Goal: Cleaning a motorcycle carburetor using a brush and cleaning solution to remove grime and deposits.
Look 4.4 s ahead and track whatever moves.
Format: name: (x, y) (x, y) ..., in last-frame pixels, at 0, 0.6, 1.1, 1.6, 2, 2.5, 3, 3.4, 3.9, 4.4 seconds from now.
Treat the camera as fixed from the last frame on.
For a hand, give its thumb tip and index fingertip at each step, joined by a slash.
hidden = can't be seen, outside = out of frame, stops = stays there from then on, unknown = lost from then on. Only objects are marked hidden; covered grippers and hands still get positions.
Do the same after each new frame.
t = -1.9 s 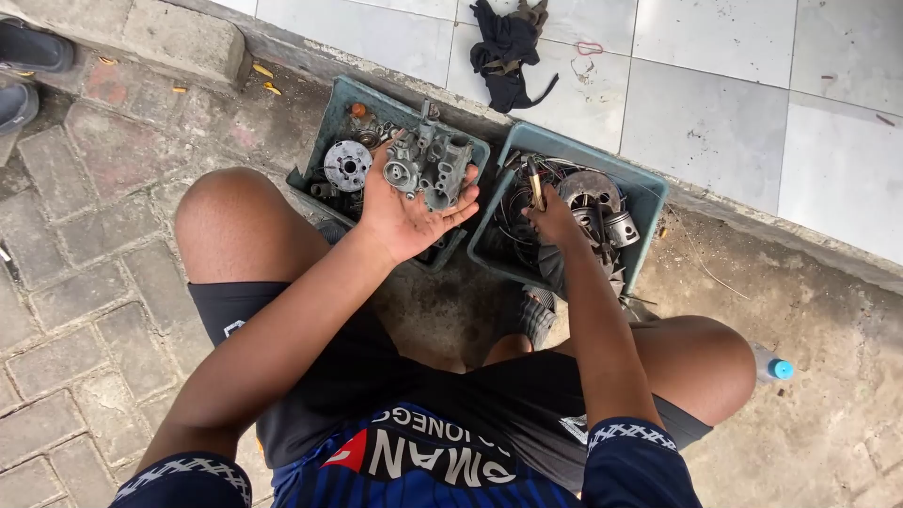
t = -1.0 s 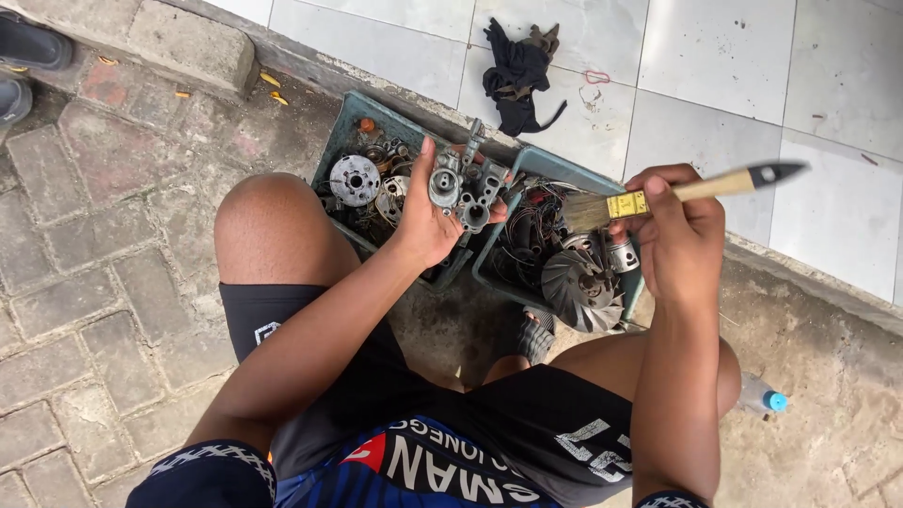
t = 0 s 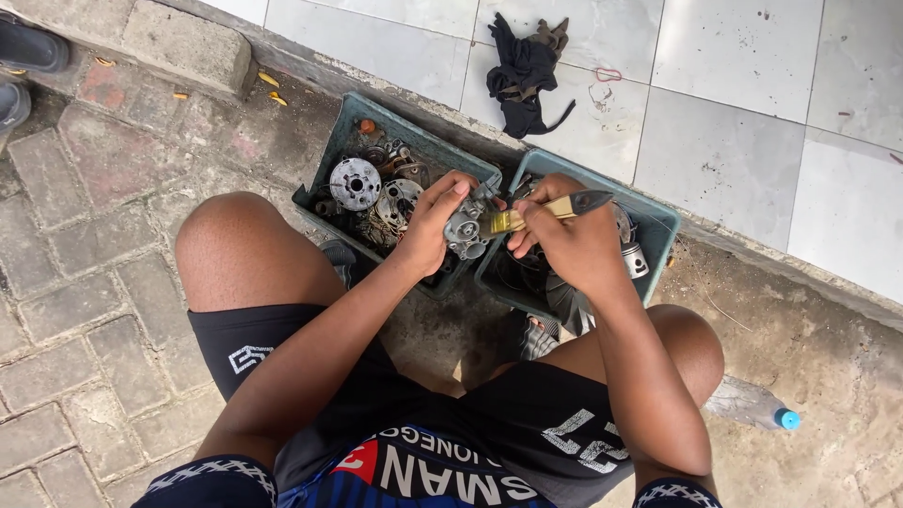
grey metal carburetor: (471, 223) (472, 226) (473, 226) (468, 212) (462, 211) (452, 201) (449, 200) (451, 197) (453, 193) (441, 195)
wooden-handled paintbrush: (540, 212) (530, 215) (528, 213) (525, 218) (518, 226) (541, 259) (522, 242) (536, 230) (507, 270) (509, 257)
left hand: (465, 182)/(478, 193) (468, 182)/(488, 182) (466, 178)/(485, 181) (455, 171)/(477, 177) (451, 172)/(475, 176) (436, 156)/(467, 158) (434, 163)/(458, 168) (424, 152)/(467, 174) (404, 161)/(453, 182) (399, 165)/(444, 179)
right hand: (526, 208)/(521, 218) (523, 203)/(517, 220) (530, 200)/(523, 216) (512, 202)/(516, 215) (503, 223)/(507, 236) (525, 251)/(521, 243) (512, 224)/(514, 240) (526, 220)/(527, 235) (496, 261)/(494, 264) (505, 243)/(500, 251)

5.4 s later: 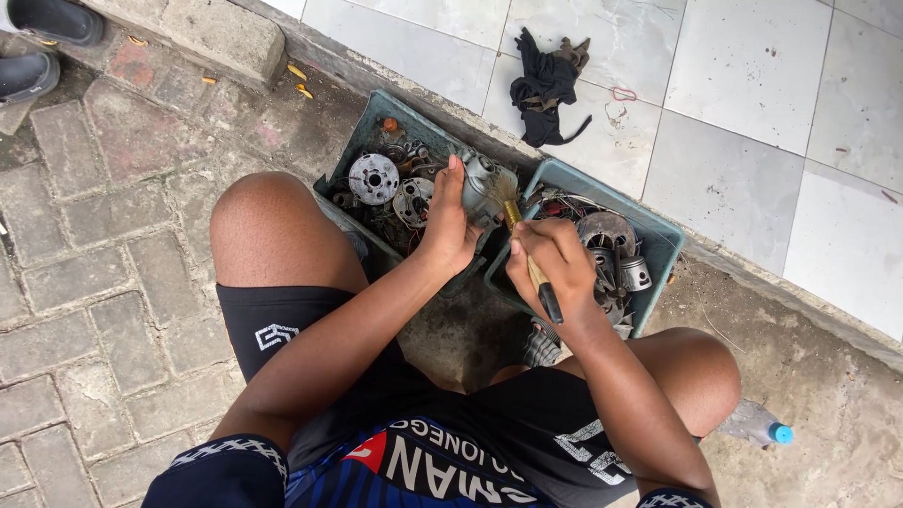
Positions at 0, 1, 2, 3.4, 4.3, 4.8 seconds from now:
grey metal carburetor: (480, 185) (473, 195) (470, 189) (462, 198) (497, 199) (508, 219)
wooden-handled paintbrush: (526, 250) (504, 305) (533, 293) (611, 280) (593, 235) (627, 252)
left hand: (455, 154)/(466, 177) (447, 158)/(492, 138) (445, 157)/(479, 146) (438, 162)/(478, 174) (514, 223)/(491, 188) (521, 232)/(515, 171)
right hand: (520, 240)/(513, 236) (492, 297)/(493, 297) (521, 285)/(515, 282) (600, 261)/(592, 260) (579, 217)/(569, 224) (626, 232)/(616, 240)

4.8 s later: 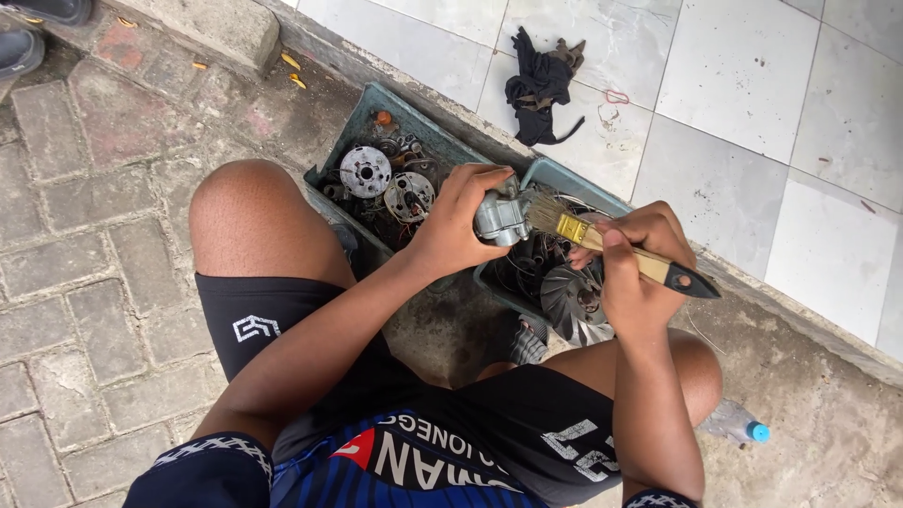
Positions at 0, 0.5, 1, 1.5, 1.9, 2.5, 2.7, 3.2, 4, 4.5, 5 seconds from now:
grey metal carburetor: (501, 214) (497, 214) (491, 206) (492, 214) (494, 209) (482, 189) (477, 200) (468, 194) (466, 199) (455, 201) (460, 210)
wooden-handled paintbrush: (618, 250) (549, 257) (547, 259) (543, 263) (557, 250) (596, 234) (591, 234) (568, 239) (549, 245) (509, 288) (526, 277)
left hand: (514, 229)/(510, 167) (499, 229)/(503, 168) (486, 229)/(503, 185) (488, 224)/(505, 176) (498, 222)/(499, 163) (497, 207)/(478, 171) (447, 165)/(485, 178) (433, 158)/(470, 141) (439, 143)/(482, 165) (442, 176)/(490, 174) (449, 177)/(491, 179)
right hand: (618, 230)/(607, 238) (539, 237)/(536, 247) (525, 257)/(518, 246) (520, 259)/(518, 254) (546, 237)/(545, 235) (586, 224)/(582, 225) (586, 219)/(577, 217) (563, 229)/(557, 220) (538, 238)/(530, 226) (491, 277)/(493, 276) (512, 268)/(506, 263)

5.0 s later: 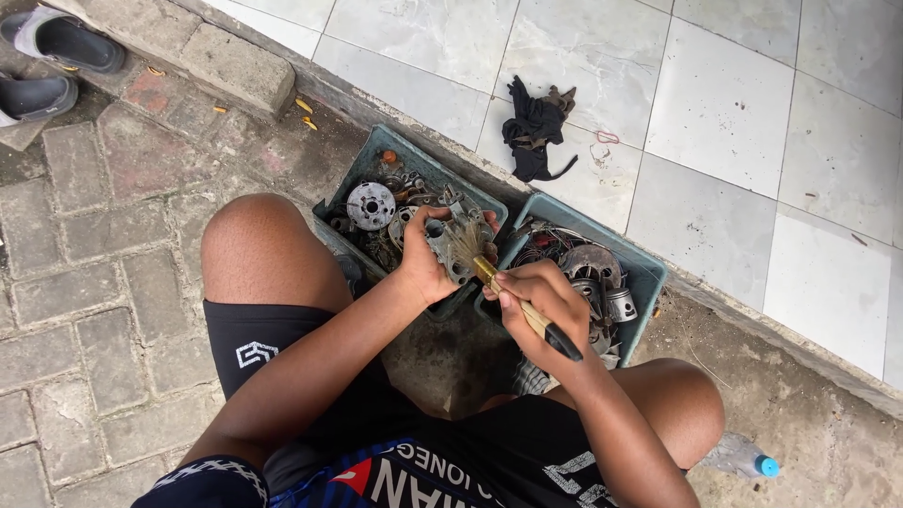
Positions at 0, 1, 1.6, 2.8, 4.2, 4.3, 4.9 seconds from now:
grey metal carburetor: (457, 240) (451, 233) (455, 250) (474, 258) (464, 266) (463, 264) (481, 259)
wooden-handled paintbrush: (518, 299) (519, 310) (543, 292) (562, 302) (571, 290) (577, 287) (599, 273)
left hand: (447, 209)/(486, 211) (437, 208)/(490, 210) (455, 219)/(469, 234) (473, 233)/(476, 247) (458, 236)/(478, 253) (455, 230)/(479, 251) (477, 238)/(505, 237)
right hand: (505, 291)/(499, 286) (503, 304)/(498, 303) (535, 285)/(527, 270) (546, 286)/(545, 293) (555, 276)/(545, 284) (575, 271)/(564, 279) (593, 256)/(582, 261)

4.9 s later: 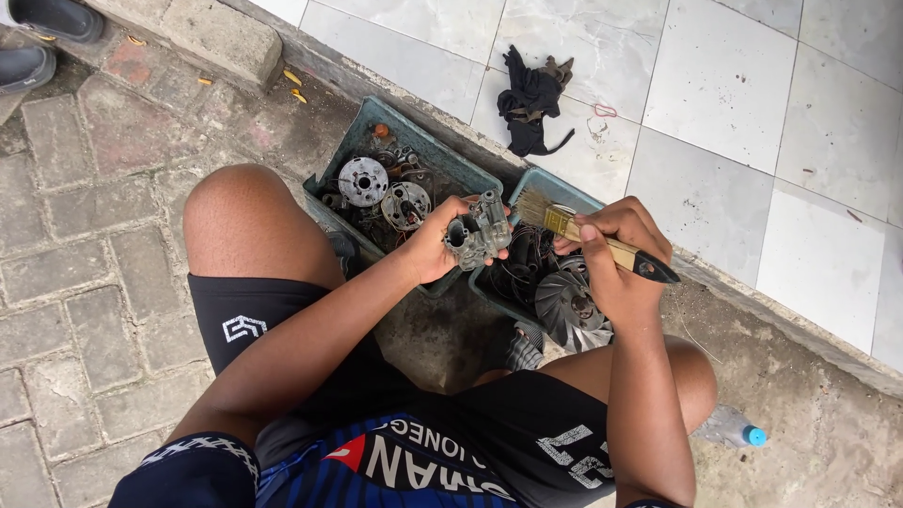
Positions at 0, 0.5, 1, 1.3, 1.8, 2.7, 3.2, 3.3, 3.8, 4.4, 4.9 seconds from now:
grey metal carburetor: (477, 231) (480, 231) (480, 237) (480, 240) (479, 241) (463, 231) (468, 194) (465, 190) (466, 210) (455, 203) (462, 204)
wooden-handled paintbrush: (597, 241) (576, 239) (510, 255) (510, 256) (503, 264) (509, 249) (496, 243) (491, 246) (531, 238) (513, 254) (503, 262)
small screwdriver: hidden hidden hidden hidden hidden hidden hidden hidden hidden (543, 216) (523, 206)
left hand: (473, 209)/(502, 209) (459, 200)/(480, 199) (459, 203)/(484, 201) (461, 207)/(486, 205) (464, 208)/(489, 210) (449, 211)/(466, 226) (446, 166)/(458, 159) (440, 164)/(458, 152) (446, 171)/(474, 176) (442, 179)/(457, 189) (454, 172)/(451, 170)
right hand: (591, 224)/(580, 229) (572, 221)/(556, 227) (490, 235)/(503, 257) (496, 242)/(505, 262) (488, 241)/(488, 263) (502, 226)/(501, 247) (488, 234)/(484, 238) (480, 239)/(477, 241) (532, 224)/(518, 232) (541, 215)/(557, 221) (519, 204)/(520, 206)

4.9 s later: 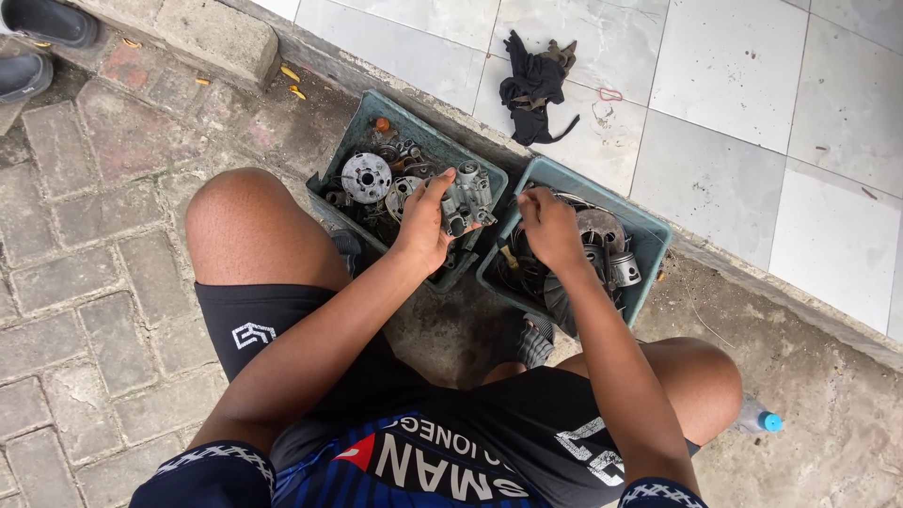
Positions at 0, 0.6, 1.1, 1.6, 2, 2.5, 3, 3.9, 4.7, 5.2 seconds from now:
grey metal carburetor: (466, 200) (454, 191) (457, 187) (458, 188) (462, 187) (454, 185) stops
small screwdriver: (528, 199) (476, 223) (490, 212) (481, 212) (491, 220) (487, 212) (482, 216) stops
left hand: (456, 170)/(452, 166) (444, 169)/(442, 167) (444, 165)/(442, 164) (445, 168)/(442, 166) (448, 160)/(448, 157) (443, 161)/(444, 162) (440, 161)/(444, 169) (435, 160)/(435, 158) stops
right hand: (524, 197)/(524, 199) (481, 217)/(478, 216) (487, 215)/(489, 210) (484, 214)/(486, 212) (494, 208)/(476, 223) (486, 213)/(478, 227) (486, 218)/(490, 219) (485, 216)/(470, 228) (485, 220)/(470, 231) (482, 221)/(483, 220)

